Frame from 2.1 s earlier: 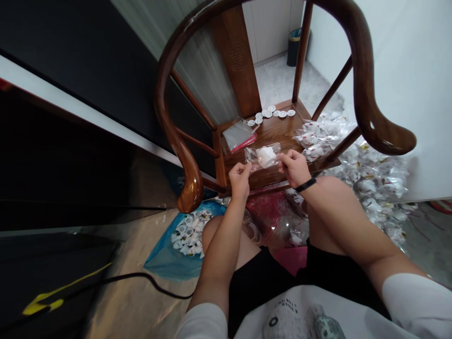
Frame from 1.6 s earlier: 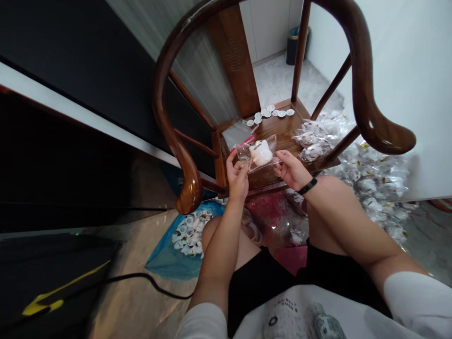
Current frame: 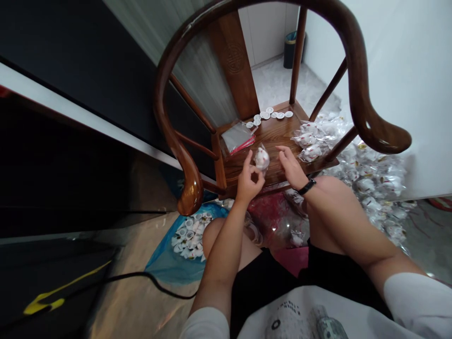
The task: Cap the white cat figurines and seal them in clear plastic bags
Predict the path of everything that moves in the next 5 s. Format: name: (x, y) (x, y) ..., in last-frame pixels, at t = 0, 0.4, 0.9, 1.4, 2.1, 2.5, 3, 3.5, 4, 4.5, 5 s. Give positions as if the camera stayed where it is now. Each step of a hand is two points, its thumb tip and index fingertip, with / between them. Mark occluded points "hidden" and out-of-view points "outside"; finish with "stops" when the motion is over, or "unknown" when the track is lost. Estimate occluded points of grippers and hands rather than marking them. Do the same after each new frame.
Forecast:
white cat figurine in clear bag: (261, 158) (272, 155) (297, 139) hidden hidden hidden hidden hidden hidden hidden hidden
clear plastic bag: hidden hidden hidden hidden hidden hidden (233, 154) (240, 164) (265, 163) (269, 157) (260, 166)
left hand: (265, 174)/(252, 151) (267, 175)/(263, 157) (266, 172)/(269, 170) (267, 173)/(270, 172) (265, 175)/(269, 173) (255, 171)/(255, 164) (243, 166)/(236, 157) (259, 180)/(248, 171) (277, 193)/(276, 176) (280, 187)/(281, 171) (282, 246)/(291, 246)

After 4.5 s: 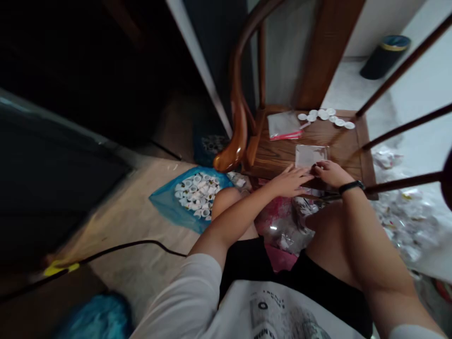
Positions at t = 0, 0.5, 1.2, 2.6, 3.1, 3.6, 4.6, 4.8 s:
white cat figurine: hidden hidden hidden hidden hidden hidden (206, 226) (214, 232)
white cat figurine: hidden hidden hidden hidden hidden hidden (203, 211) (212, 214)
left hand: (306, 191)/(314, 177) (307, 245)/(314, 249) (206, 208)/(196, 203) (211, 205)/(207, 201) stops

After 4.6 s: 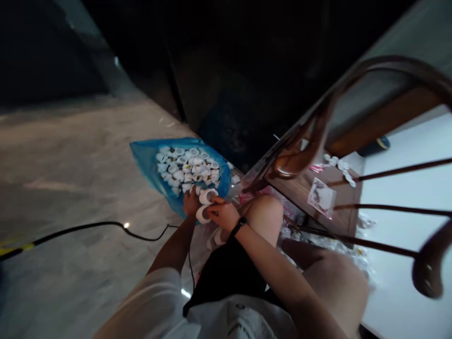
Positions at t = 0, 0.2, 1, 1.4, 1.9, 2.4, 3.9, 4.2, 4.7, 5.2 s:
white cat figurine: (203, 215) (225, 229) (309, 198) (304, 183) (303, 183) (315, 180) (320, 185) (317, 185) (316, 186) (315, 180)
white cat figurine: (208, 197) (234, 208) (313, 182) (311, 172) (313, 171) stops
white cat figurine: hidden (205, 193) (302, 166) (289, 161) (294, 163) hidden (293, 162) stops
white cat figurine: hidden hidden (304, 187) (298, 179) (292, 172) (287, 165) stops
round white cap: hidden hidden hidden hidden hidden hidden (353, 189) (343, 190) (340, 191) (333, 184)
right hand: (208, 212)/(206, 214) (233, 232)/(228, 233) (312, 193)/(319, 188) (308, 182)/(315, 175) (307, 184)/(313, 179) (340, 176)/(333, 176) (350, 196)/(350, 187) (342, 200)/(342, 191) (339, 201)/(338, 194) (331, 200)/(330, 187)

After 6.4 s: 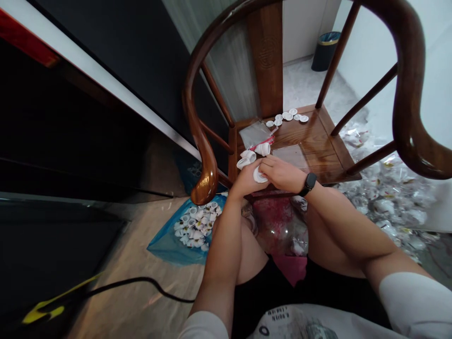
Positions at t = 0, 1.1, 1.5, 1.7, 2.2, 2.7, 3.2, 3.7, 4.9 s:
clear plastic bag: (290, 157) (290, 157) (303, 161) (302, 160) (300, 161) (298, 162) (300, 164) (300, 163) (295, 165)
white cat figurine: (260, 174) (315, 144) (318, 188) (312, 200) (306, 200) (306, 199) (308, 198) (305, 173) (296, 168)
left hand: (270, 181)/(270, 164) (286, 179)/(294, 171) (291, 175)/(295, 170) (291, 177)/(295, 173) (289, 173)/(294, 173) (290, 175)/(292, 174) (290, 167)/(292, 167) (292, 169)/(295, 169) (296, 174)/(304, 160)
right hand: (261, 175)/(260, 176) (321, 142)/(321, 136) (314, 186)/(311, 177) (307, 199)/(300, 180) (300, 198)/(298, 178) (300, 198)/(298, 178) (302, 197)/(297, 177) (304, 177)/(308, 169) (297, 191)/(299, 189)

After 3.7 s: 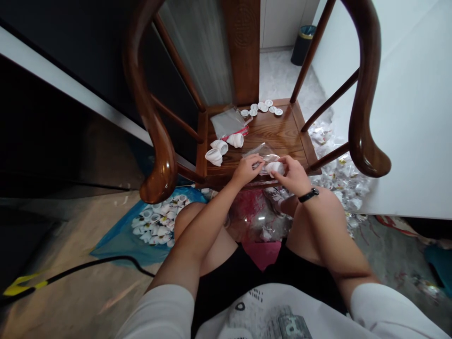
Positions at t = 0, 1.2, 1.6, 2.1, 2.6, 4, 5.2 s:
white cat figurine: (274, 169) (267, 163) (266, 158) (261, 152) (262, 153) (258, 156) (260, 157)
left hand: (263, 164)/(265, 164) (266, 169)/(275, 155) (265, 164)/(269, 152) (259, 159)/(260, 145) (260, 160)/(261, 144) (251, 173)/(251, 150) (244, 170)/(253, 160)
right hand: (273, 173)/(278, 164) (266, 185)/(268, 184) (265, 182)/(264, 178) (262, 189)/(260, 176) (262, 188)/(260, 177) (254, 181)/(253, 183) (254, 207)/(240, 207)

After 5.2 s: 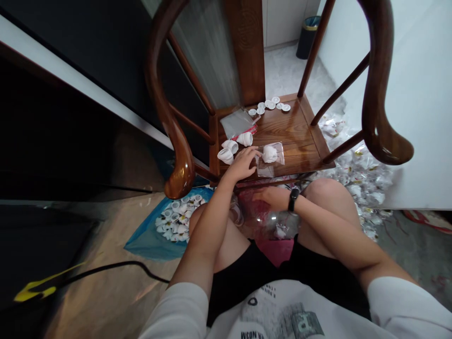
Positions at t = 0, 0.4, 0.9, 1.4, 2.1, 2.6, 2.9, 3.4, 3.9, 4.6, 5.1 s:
clear plastic bag: (270, 157) (273, 153) (267, 162) (270, 149) (269, 150) (270, 144) (271, 144) (270, 147) (278, 145) (303, 118) (300, 125)
white cat figurine: (270, 153) (270, 155) (268, 165) (271, 151) (270, 149) (270, 144) (271, 144) (271, 147) (280, 145) (303, 119) (300, 125)
left hand: (255, 167)/(263, 156) (264, 152)/(263, 153) (257, 144)/(253, 150) (248, 143)/(245, 150) (254, 147)/(246, 159) (255, 151)/(243, 145) (257, 153)/(248, 143) (263, 159)/(264, 153) (277, 177)/(276, 149) (238, 158)/(226, 140) (242, 155)/(234, 137)
right hand: (266, 202)/(253, 203) (300, 153)/(294, 147) (277, 156)/(278, 156) (288, 143)/(289, 150) (282, 145)/(290, 155) (284, 149)/(291, 146) (288, 146)/(283, 163) (290, 144)/(284, 162) (274, 150)/(276, 142) (297, 116)/(308, 104) (249, 147)/(245, 134)

